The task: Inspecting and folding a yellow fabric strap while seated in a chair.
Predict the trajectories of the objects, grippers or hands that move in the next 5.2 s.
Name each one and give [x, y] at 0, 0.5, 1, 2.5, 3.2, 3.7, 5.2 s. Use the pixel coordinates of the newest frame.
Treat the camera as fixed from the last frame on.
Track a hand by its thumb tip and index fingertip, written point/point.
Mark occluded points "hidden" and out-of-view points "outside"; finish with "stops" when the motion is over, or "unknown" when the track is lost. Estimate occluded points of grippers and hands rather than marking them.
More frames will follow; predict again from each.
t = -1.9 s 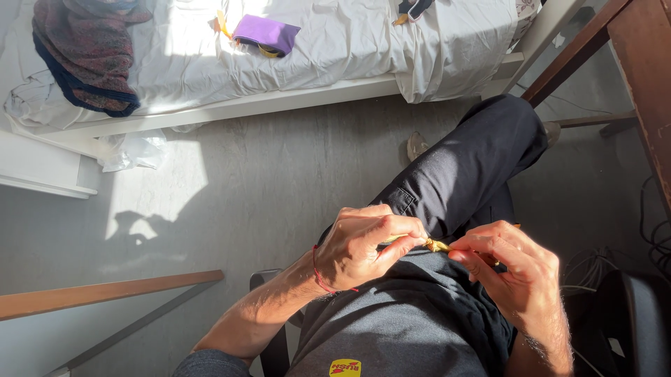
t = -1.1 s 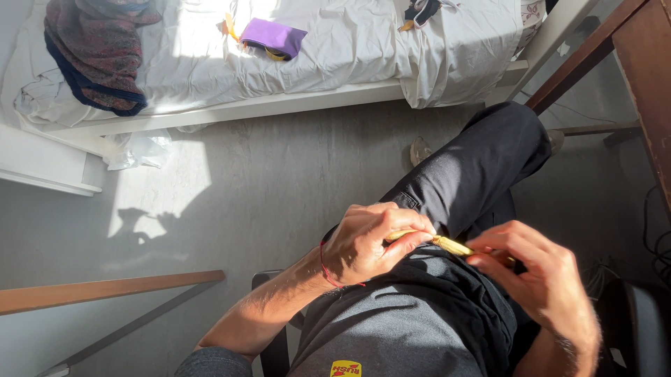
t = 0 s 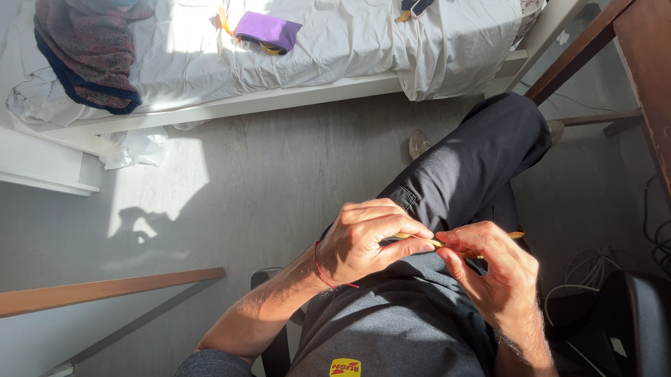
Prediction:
yellow fabric strap: [437, 243] [441, 246] [443, 247] [441, 251] [445, 254] [445, 254] [433, 267]
left hand: [433, 246]/[427, 235] [431, 238]/[422, 238] [437, 247]/[429, 248] [437, 255]/[433, 255] [436, 252]/[433, 252] [441, 253]/[434, 253] [440, 287]/[420, 265]
right hand: [441, 251]/[441, 241] [445, 254]/[443, 245] [444, 257]/[448, 254] [442, 256]/[453, 247] [446, 257]/[462, 252] [448, 256]/[459, 253] [443, 273]/[440, 265]

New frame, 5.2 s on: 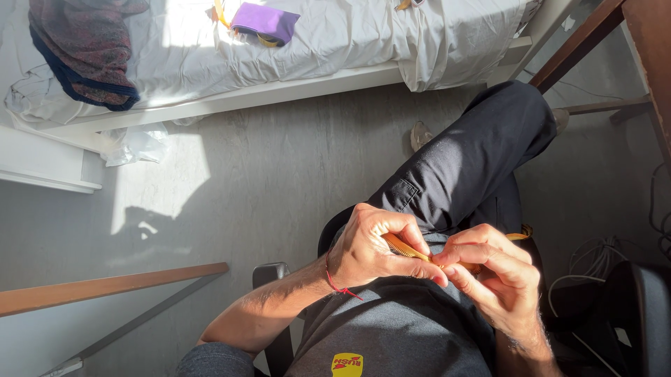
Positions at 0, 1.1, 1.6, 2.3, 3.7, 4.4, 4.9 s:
yellow fabric strap: [434, 262] [433, 258] [446, 261] [446, 261] [429, 254] [433, 282] [448, 266]
left hand: [440, 282]/[420, 260] [442, 280]/[429, 256] [442, 264]/[431, 253] [445, 271]/[432, 254] [444, 272]/[440, 262] [429, 300]/[421, 284] [440, 272]/[444, 262]
right hand: [444, 268]/[441, 260] [451, 269]/[445, 262] [450, 261]/[447, 252] [452, 262]/[447, 253] [454, 269]/[455, 255] [438, 297]/[435, 276] [460, 270]/[457, 262]

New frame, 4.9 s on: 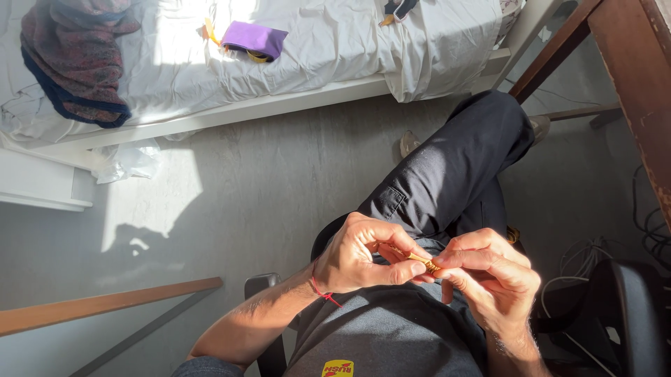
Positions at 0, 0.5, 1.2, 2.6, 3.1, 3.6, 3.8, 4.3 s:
yellow fabric strap: [431, 266] [430, 244] [436, 233] [425, 258] [428, 255] [429, 248] [431, 250] [433, 252]
left hand: [423, 272]/[427, 263] [415, 238]/[420, 232] [400, 221]/[406, 214] [409, 251]/[394, 263] [409, 249]/[391, 261] [417, 246]/[418, 233] [419, 245]/[418, 240] [423, 249]/[418, 244]
right hand: [442, 270]/[440, 262] [439, 252]/[439, 241] [464, 242]/[466, 244] [434, 262]/[436, 256] [448, 256]/[448, 254] [436, 254]/[434, 248] [439, 254]/[439, 251] [438, 254]/[439, 253]

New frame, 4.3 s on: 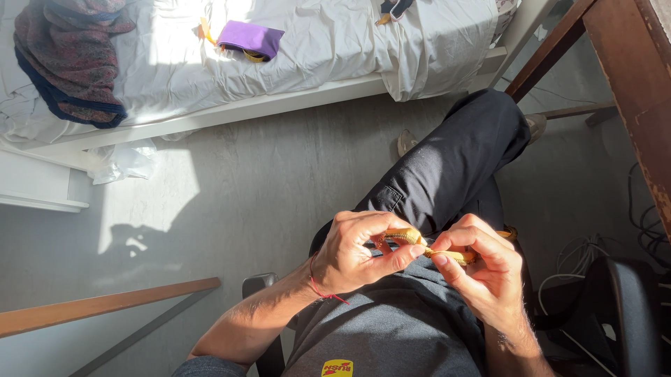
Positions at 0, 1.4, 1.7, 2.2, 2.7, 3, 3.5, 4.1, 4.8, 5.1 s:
left hand: [420, 250]/[415, 245] [413, 244]/[419, 234] [413, 235]/[412, 232] [415, 237]/[410, 239] [421, 241]/[414, 243] [419, 244]/[413, 244] [417, 242]/[410, 245] [417, 244]/[406, 244] [420, 248]/[417, 240] [418, 251]/[414, 247]
right hand: [434, 254]/[436, 253] [431, 256]/[431, 253] [432, 252]/[435, 245] [441, 239]/[440, 244] [432, 249]/[435, 242] [435, 244]/[435, 240] [429, 247]/[437, 242] [441, 244]/[442, 242] [428, 255]/[428, 250] [432, 261]/[429, 256]

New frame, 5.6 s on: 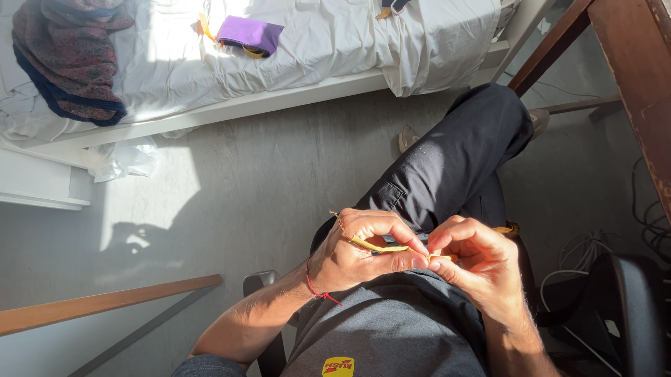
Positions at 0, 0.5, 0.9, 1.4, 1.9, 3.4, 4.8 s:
yellow fabric strap: [432, 257] [427, 247] [427, 245] [429, 245] [427, 242] [431, 249] [431, 264]
left hand: [422, 261]/[423, 254] [419, 249]/[410, 246] [417, 245]/[406, 241] [416, 238]/[414, 237] [416, 244]/[407, 236] [419, 243]/[415, 244] [419, 255]/[421, 259]
right hand: [427, 262]/[434, 249] [433, 251]/[436, 245] [439, 249]/[443, 244] [436, 253]/[437, 243] [441, 244]/[441, 241] [431, 256]/[435, 248] [438, 270]/[437, 257]

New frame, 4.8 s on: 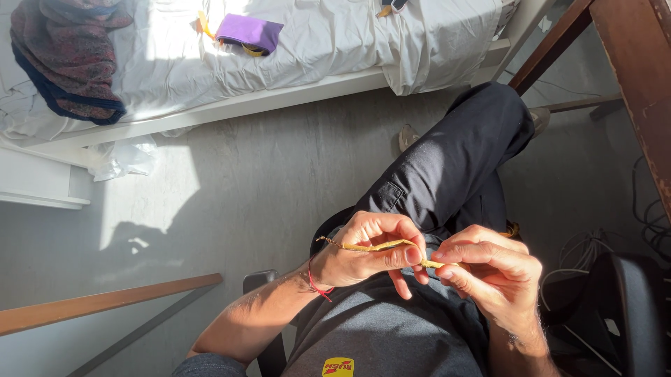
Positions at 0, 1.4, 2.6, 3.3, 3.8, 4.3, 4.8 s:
yellow fabric strap: [431, 264] [433, 253] [435, 250] [426, 251] [433, 255] stops
left hand: [419, 255]/[422, 259] [421, 247]/[422, 251] [429, 250]/[428, 250] [420, 241]/[416, 258] [424, 252]/[427, 253] [426, 251]/[426, 255] [429, 260]/[425, 254]
right hand: [438, 270]/[437, 257] [440, 255]/[441, 259] [442, 256]/[444, 252] [425, 259]/[439, 252] [438, 257]/[449, 253] [438, 262]/[448, 258] [437, 260]/[451, 252]

